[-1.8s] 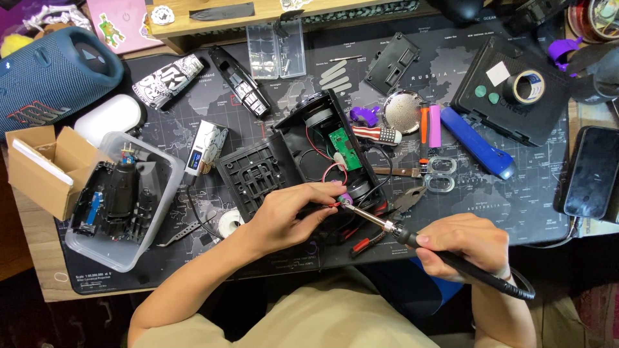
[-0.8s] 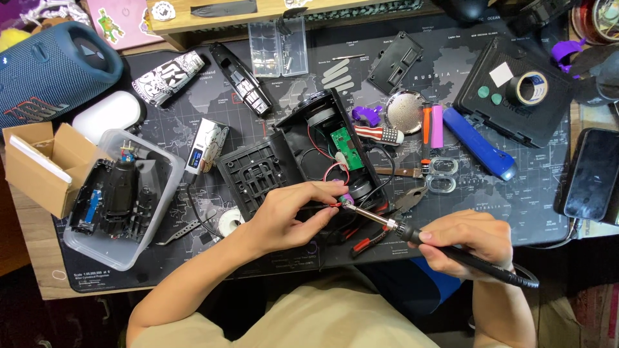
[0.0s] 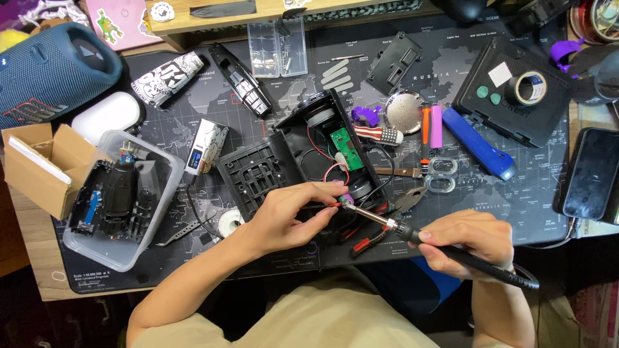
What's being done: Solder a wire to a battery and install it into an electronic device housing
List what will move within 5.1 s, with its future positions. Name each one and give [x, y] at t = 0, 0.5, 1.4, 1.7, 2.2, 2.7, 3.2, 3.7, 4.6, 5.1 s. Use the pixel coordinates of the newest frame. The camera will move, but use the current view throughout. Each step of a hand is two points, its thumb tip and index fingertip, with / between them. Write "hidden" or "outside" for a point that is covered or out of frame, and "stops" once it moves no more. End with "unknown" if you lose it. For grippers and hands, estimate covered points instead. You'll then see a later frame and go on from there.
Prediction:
black soldering iron: [437, 245] [442, 245] [434, 246] [431, 246] [427, 247] [427, 249] [425, 249] [426, 250] [421, 256] [419, 262]
right hand: [421, 244]/[425, 239] [425, 241]/[432, 232] [429, 233]/[429, 251] [432, 242]/[428, 247] [437, 249]/[427, 244] [435, 253]/[427, 248] [433, 253]/[425, 250] [431, 255]/[426, 249] [428, 267]/[423, 256] [419, 274]/[417, 257]

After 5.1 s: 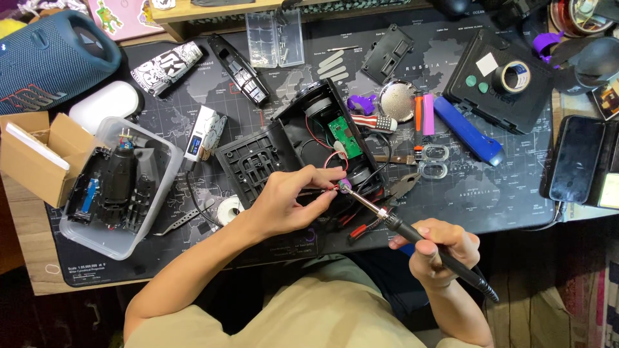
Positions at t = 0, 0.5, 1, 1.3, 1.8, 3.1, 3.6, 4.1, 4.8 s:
black soldering iron: [419, 240] [417, 243] [416, 244] [419, 246] [453, 248] hidden hidden hidden hidden
thin red wire: [327, 190] [326, 190] [326, 192] [325, 190] [323, 177] hidden [311, 149] [318, 154] [313, 154]
left hand: [333, 194]/[327, 191] [332, 195]/[324, 190] [330, 195]/[322, 192] [330, 195]/[321, 190] [327, 181]/[320, 179] [311, 151]/[313, 143] [310, 159]/[318, 139] [315, 172]/[319, 141] [314, 167]/[312, 151]
right hand: [419, 250]/[416, 237] [421, 250]/[422, 238] [417, 251]/[419, 239] [429, 264]/[429, 246] [470, 264]/[467, 247] unknown

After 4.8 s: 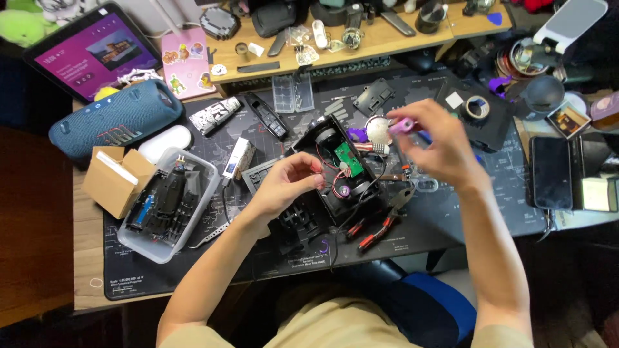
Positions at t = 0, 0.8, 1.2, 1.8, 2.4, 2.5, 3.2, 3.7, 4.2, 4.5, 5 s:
pink cylindrical battery: [401, 127] [331, 158] [327, 166] [330, 169] [331, 170] [331, 170] [337, 159] stops
thin red wire: [323, 172] [314, 166] [316, 168] [317, 172] [317, 172] [317, 172] [323, 150] stops
left hand: [324, 180]/[322, 169] [321, 169]/[309, 153] [322, 172]/[310, 152] [322, 174]/[312, 146] [324, 175]/[313, 146] [324, 175]/[313, 146] [326, 174]/[315, 165] [327, 172]/[329, 174] [335, 175]/[334, 175] stops
right hand: [399, 137]/[390, 116] [335, 169]/[324, 142] [334, 175]/[322, 149] [332, 173]/[317, 163] [333, 174]/[320, 163] [333, 173]/[320, 163] [338, 164]/[334, 141] [338, 160]/[336, 137] stops

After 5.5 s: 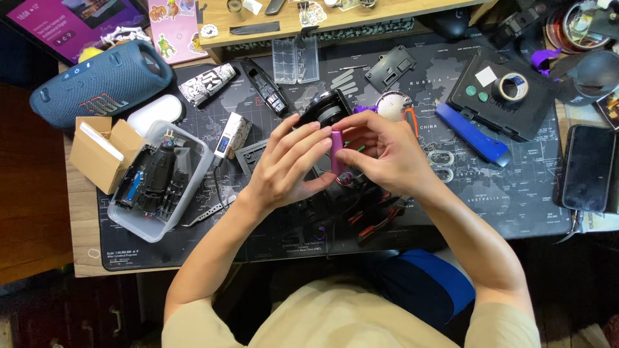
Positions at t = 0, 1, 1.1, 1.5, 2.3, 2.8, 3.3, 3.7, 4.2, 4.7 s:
pink cylindrical battery: [337, 153] [336, 157] [336, 157] [335, 157] [319, 152] [312, 158] [310, 166] [313, 164] [318, 158] [321, 164]
left hand: [341, 165]/[333, 141] [343, 169]/[334, 132] [341, 169]/[334, 134] [343, 167]/[340, 134] [327, 174]/[314, 125] [322, 180]/[302, 134] [318, 182]/[303, 142] [320, 179]/[309, 141] [326, 177]/[309, 137] [330, 179]/[315, 150]
right hand: [336, 153]/[335, 125] [337, 159]/[336, 134] [337, 160]/[337, 134] [336, 161]/[342, 121] [366, 115]/[376, 88] [393, 85]/[401, 88] [412, 89]/[418, 93] [407, 94]/[412, 97] [398, 96]/[386, 103] [314, 166]/[321, 149]

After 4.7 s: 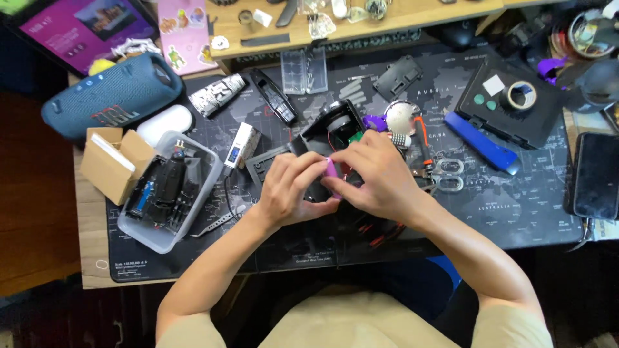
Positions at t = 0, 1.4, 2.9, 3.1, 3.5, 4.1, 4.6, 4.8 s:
pink cylindrical battery: [332, 177] [405, 102] [399, 142] [398, 142] [397, 141] [405, 144] stops
black device housing with green circuit board: [340, 155] [340, 155] [352, 161] [351, 161] [350, 161] [354, 162] stops
left hand: [340, 191]/[327, 163] [319, 163]/[312, 139] [354, 200]/[359, 178] [356, 196]/[362, 180] [355, 190]/[358, 181] [353, 194]/[358, 184] [353, 199]/[359, 183] [350, 198]/[358, 183]
right hand: [325, 178]/[332, 162] [396, 107]/[398, 91] [383, 152]/[380, 148] stops

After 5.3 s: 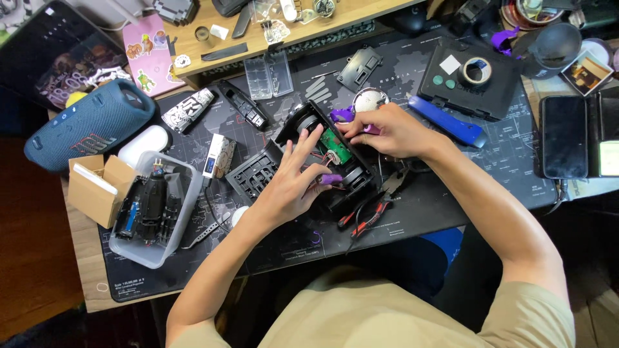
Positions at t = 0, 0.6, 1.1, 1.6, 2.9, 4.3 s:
purple cylindrical battery with wires: [331, 179] [333, 178] [333, 179] [329, 181] [288, 160] [286, 167]
pink cylindrical battery: [370, 129] [378, 131] [379, 132] [387, 128] [372, 142] [408, 93]
stars-and-stripes patterned shell: hidden [351, 121] [353, 119] [361, 112] hidden [371, 129]
left hand: [333, 185]/[328, 173] [335, 184]/[329, 173] [337, 187]/[329, 175] [333, 187]/[326, 174] [298, 165]/[298, 153] [288, 175]/[291, 159]
right hand: [349, 143]/[351, 138] [354, 147]/[357, 143] [355, 149]/[360, 144] [363, 140]/[361, 133] [365, 163]/[355, 161] [400, 90]/[388, 83]

